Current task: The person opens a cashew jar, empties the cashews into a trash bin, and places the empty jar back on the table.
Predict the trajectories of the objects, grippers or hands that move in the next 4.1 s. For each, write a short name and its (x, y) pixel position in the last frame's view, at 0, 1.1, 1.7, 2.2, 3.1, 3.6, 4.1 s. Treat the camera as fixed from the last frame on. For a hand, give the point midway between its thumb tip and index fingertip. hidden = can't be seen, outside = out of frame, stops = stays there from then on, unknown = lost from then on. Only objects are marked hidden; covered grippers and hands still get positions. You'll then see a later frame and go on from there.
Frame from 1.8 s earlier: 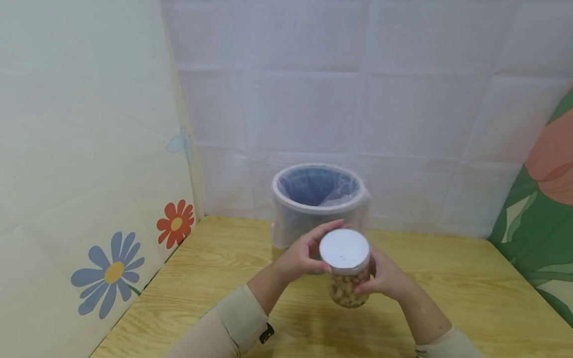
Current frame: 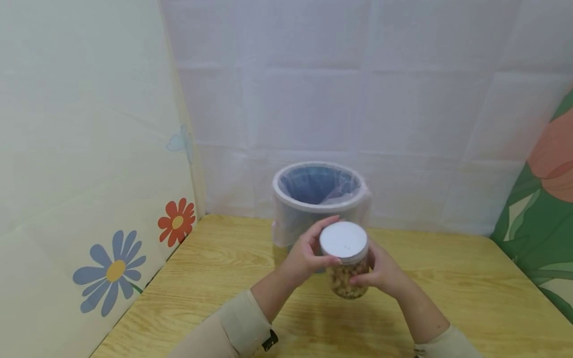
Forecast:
clear plastic cashew jar: (347, 271) (357, 263) (362, 261) (366, 259) (368, 257) (373, 254) (377, 251)
round white jar lid: (344, 241) (328, 239) (317, 243) (310, 249) (310, 263) (310, 271) (311, 281)
left hand: (329, 237) (314, 236) (303, 241) (297, 246) (298, 261) (298, 270) (300, 277)
right hand: (338, 257) (346, 254) (353, 253) (357, 251) (359, 249) (363, 248) (368, 246)

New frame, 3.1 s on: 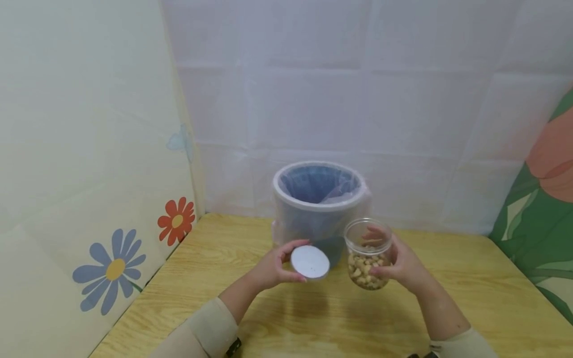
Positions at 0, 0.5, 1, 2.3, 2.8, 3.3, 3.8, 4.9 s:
clear plastic cashew jar: (368, 256) (373, 253) (377, 250) stops
round white jar lid: (310, 262) (310, 270) (311, 280) (312, 290) stops
left hand: (299, 260) (298, 269) (300, 276) (302, 287) (301, 287) (299, 291) stops
right hand: (359, 248) (363, 247) (368, 245) stops

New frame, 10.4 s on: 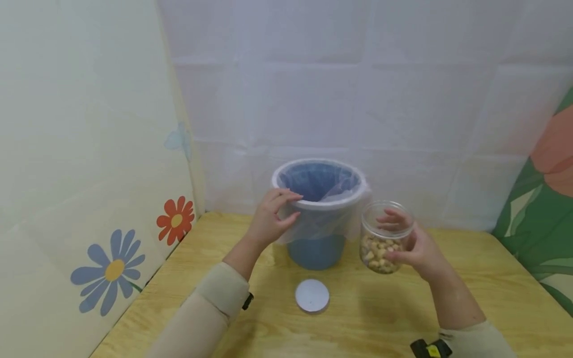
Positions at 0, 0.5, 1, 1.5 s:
clear plastic cashew jar: (386, 238) (389, 222) (391, 193) (387, 173)
right hand: (376, 232) (379, 217) (380, 186) (374, 172)

